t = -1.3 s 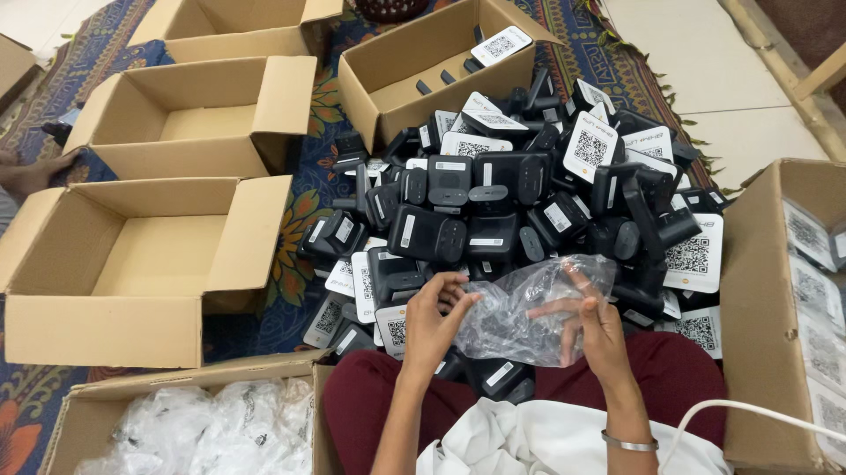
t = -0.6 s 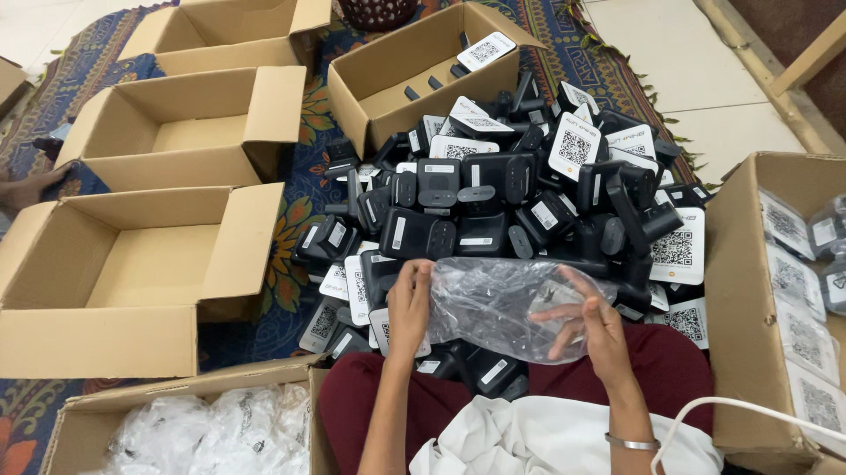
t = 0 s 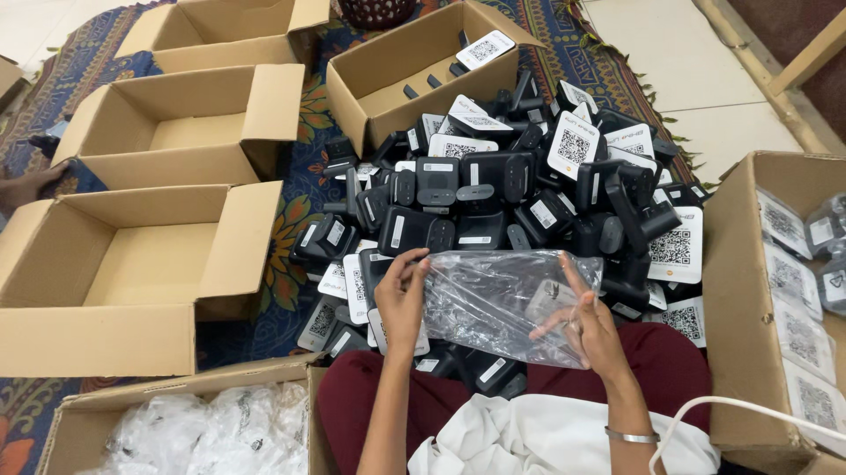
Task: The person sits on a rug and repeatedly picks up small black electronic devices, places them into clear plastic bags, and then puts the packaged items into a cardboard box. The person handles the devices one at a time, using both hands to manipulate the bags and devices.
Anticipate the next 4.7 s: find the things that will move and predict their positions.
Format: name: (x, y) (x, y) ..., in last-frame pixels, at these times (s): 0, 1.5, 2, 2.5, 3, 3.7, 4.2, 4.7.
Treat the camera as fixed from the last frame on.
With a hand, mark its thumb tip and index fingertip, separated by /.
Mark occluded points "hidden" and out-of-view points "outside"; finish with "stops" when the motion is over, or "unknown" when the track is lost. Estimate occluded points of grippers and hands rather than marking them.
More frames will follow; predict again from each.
clear plastic bag: (509, 305) (472, 270) (466, 278) (463, 271) (480, 267) (503, 246) (494, 281) (477, 282)
black device with white QR code face: (493, 372) (489, 368) (498, 367) (526, 349) (587, 291) (685, 130) (549, 228) (542, 264)
left hand: (426, 261)/(425, 254) (454, 284)/(457, 266) (444, 290)/(449, 274) (448, 284)/(453, 267) (463, 273)/(469, 251) (484, 252)/(489, 231) (465, 258)/(477, 215) (473, 275)/(489, 223)
right hand: (592, 291)/(564, 258) (484, 380)/(497, 333) (486, 354)/(509, 353) (519, 373)/(519, 334) (596, 303)/(591, 275) (674, 159)/(662, 155) (606, 209)/(569, 221) (589, 236)/(572, 261)

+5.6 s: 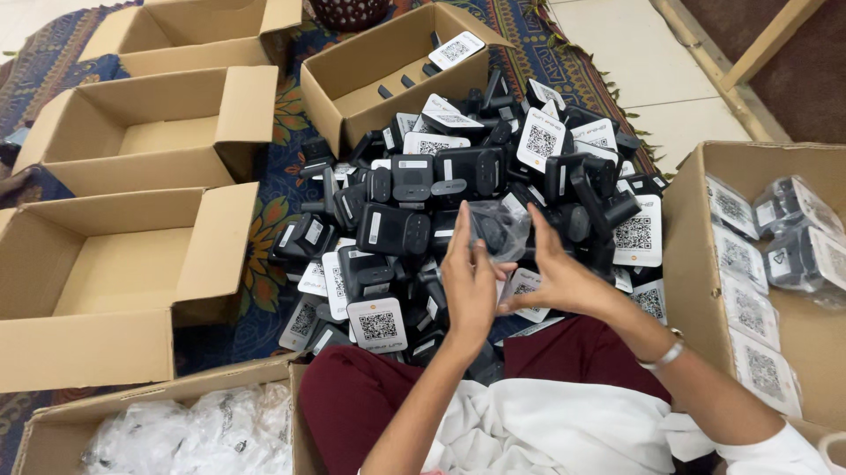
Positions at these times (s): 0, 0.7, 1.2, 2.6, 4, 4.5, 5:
clear plastic bag: (497, 235) (486, 286) (507, 290) (694, 203) (830, 309) (813, 295) (813, 295)
black device with white QR code face: (492, 251) (483, 305) (498, 307) (711, 200) (841, 309) (819, 295) (819, 295)
left hand: (480, 243)/(467, 204) (480, 269)/(472, 261) (501, 308)/(490, 290) (639, 199)/(611, 180) (818, 308)/(786, 317) (579, 229)/(581, 217) (291, 310)/(284, 300)
right hand: (505, 296)/(533, 201) (510, 236)/(496, 247) (532, 236)/(529, 229) (751, 202)/(722, 202) (828, 309)/(845, 299) (634, 254)/(630, 215) (337, 307)/(322, 282)

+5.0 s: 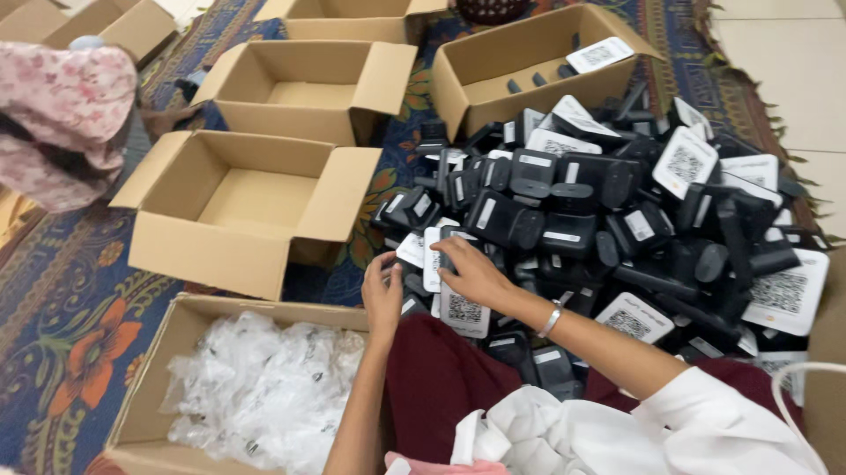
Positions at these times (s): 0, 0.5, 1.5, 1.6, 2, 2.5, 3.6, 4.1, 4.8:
clear plastic bag: hidden (332, 341) (288, 296) (315, 287) (530, 256) (557, 282) (571, 288) (557, 268) (540, 266)
left hand: (398, 266)/(393, 255) (312, 341)/(299, 329) (272, 304)/(264, 298) (305, 290)/(298, 284) (490, 265)/(480, 235) (484, 252)/(492, 255) (493, 243)/(498, 246) (581, 288)/(556, 246) (543, 285)/(556, 279)
right hand: (441, 275)/(434, 248) (360, 353)/(362, 346) (320, 304)/(324, 285) (350, 286)/(359, 267) (568, 257)/(559, 258) (652, 289)/(633, 298) (660, 303)/(661, 262) (658, 310)/(637, 250) (551, 349)/(542, 337)

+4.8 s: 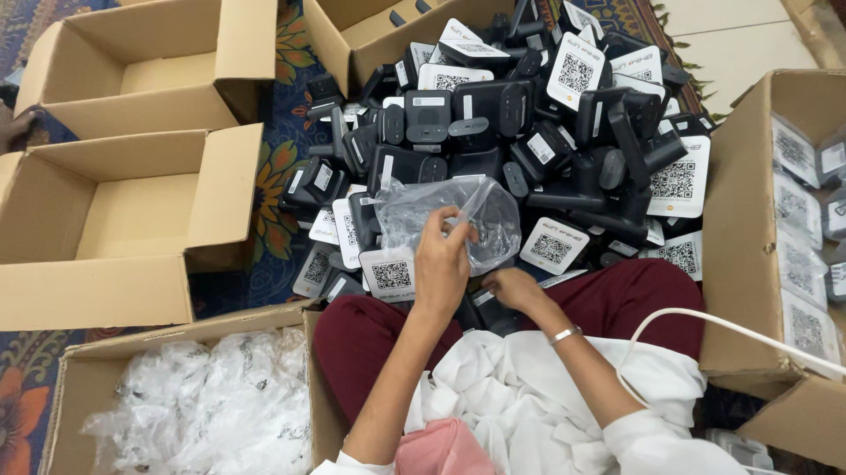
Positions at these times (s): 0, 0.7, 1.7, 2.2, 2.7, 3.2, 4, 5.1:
clear plastic bag: (452, 222) (443, 235) (434, 241) (449, 232) (489, 235) (486, 255) (481, 229) (498, 180)
black device with white QR code face: (492, 309) (476, 313) (493, 318) (512, 283) (595, 207) (540, 219) (480, 230) (500, 197)
left hand: (460, 240)/(470, 231) (450, 256)/(463, 246) (432, 249)/(443, 233) (436, 236)/(444, 198) (461, 219)/(481, 176) (456, 211)/(467, 161) (525, 226)/(529, 156) (474, 163)/(464, 108)
right hand: (496, 294)/(485, 285) (475, 298)/(480, 295) (474, 279)/(487, 285) (533, 281)/(540, 263) (659, 225)/(623, 185) (597, 219)/(580, 204) (520, 210)/(525, 207) (502, 128)/(493, 122)

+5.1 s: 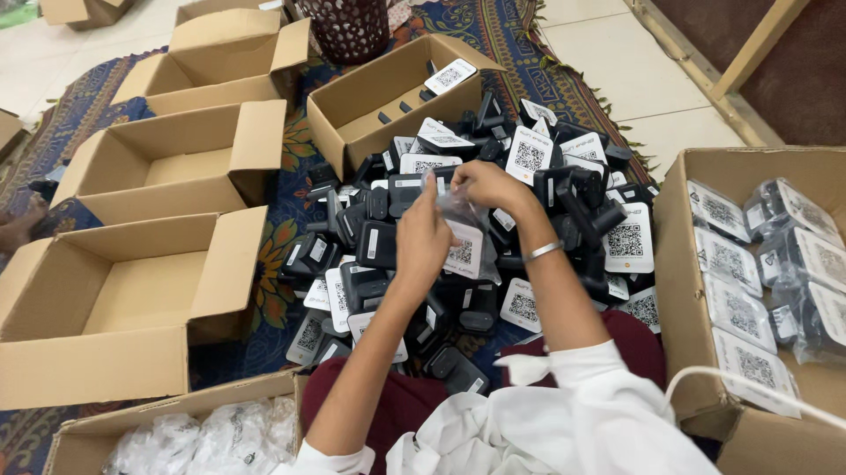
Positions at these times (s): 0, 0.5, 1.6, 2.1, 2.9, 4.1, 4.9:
clear plastic bag: (463, 237) (467, 228) (471, 229) (497, 229) (816, 283) outside outside
black device with white QR code face: (461, 251) (467, 244) (475, 235) (497, 232) (823, 281) outside outside
left hand: (438, 223)/(427, 179) (463, 197)/(459, 170) (456, 205)/(461, 210) (467, 184)/(478, 185) (752, 269)/(728, 256) (816, 373)/(770, 367) (492, 245)/(495, 234)
right hand: (465, 193)/(457, 189) (489, 191)/(478, 176) (489, 232)/(475, 202) (509, 223)/(499, 198) (835, 303)/(810, 300) outside (526, 257)/(524, 242)

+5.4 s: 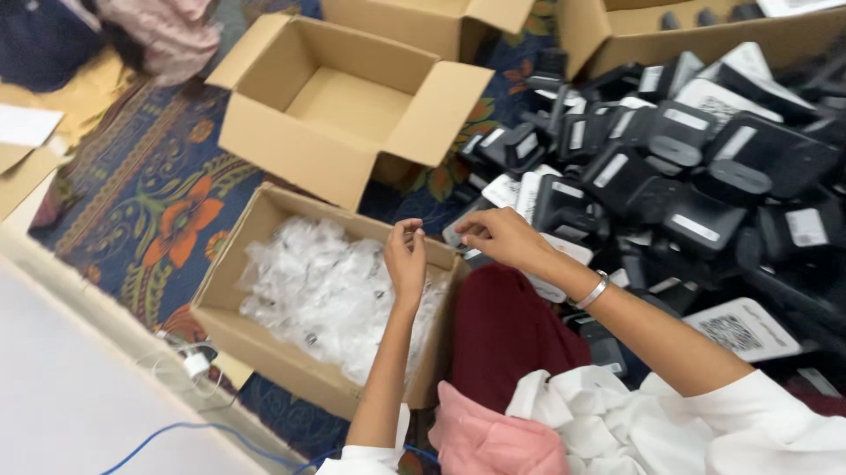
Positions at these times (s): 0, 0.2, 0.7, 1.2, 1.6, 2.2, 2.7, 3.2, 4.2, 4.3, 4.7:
clear plastic bag: hidden hidden (424, 299) (391, 266) (485, 213) (699, 283) (669, 282) (686, 276) (711, 253) (698, 244) (677, 226)
left hand: (419, 231)/(418, 225) (395, 265)/(391, 257) (423, 291)/(420, 286) (363, 254)/(367, 252) (429, 219)/(428, 210) (578, 238)/(590, 232) (596, 222)/(595, 228) (604, 196)/(601, 195) (621, 230)/(607, 209) (700, 284)/(684, 244) (665, 273)/(678, 267)
right hand: (465, 240)/(459, 229) (418, 262)/(412, 253) (442, 293)/(438, 291) (420, 283)/(420, 278) (576, 241)/(557, 234) (799, 316)/(796, 310) (751, 313)/(717, 306) (792, 322)/(796, 273) outside/(812, 271) (834, 325)/(782, 255) (751, 292)/(699, 294)

